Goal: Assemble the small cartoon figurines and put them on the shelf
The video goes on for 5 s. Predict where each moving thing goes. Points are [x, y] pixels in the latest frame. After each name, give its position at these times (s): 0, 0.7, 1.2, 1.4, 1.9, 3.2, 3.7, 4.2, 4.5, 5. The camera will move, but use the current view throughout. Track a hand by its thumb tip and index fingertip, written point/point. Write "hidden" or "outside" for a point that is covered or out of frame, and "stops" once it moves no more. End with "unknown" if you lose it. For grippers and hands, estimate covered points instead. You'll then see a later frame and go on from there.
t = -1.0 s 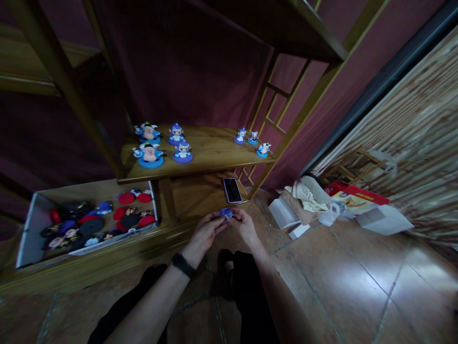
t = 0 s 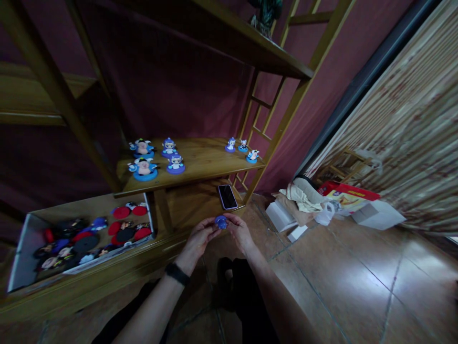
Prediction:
small purple and white figurine: [221, 223] [220, 227] [219, 219] [222, 219] [223, 220] [211, 251] [216, 251] [215, 252] [216, 252] [217, 248]
left hand: [220, 226]/[218, 220] [219, 224]/[218, 224] [217, 221]/[217, 218] [222, 223]/[222, 219] [225, 225]/[224, 222] [213, 254]/[210, 254] [219, 258]/[213, 252] [218, 259]/[213, 254] [217, 256]/[212, 253] [214, 250]/[212, 251]
right hand: [227, 221]/[225, 215] [224, 224]/[223, 221] [224, 224]/[223, 220] [225, 223]/[224, 220] [225, 225]/[224, 223] [214, 255]/[216, 252] [220, 257]/[220, 250] [219, 257]/[221, 252] [219, 253]/[221, 250] [219, 248]/[220, 246]

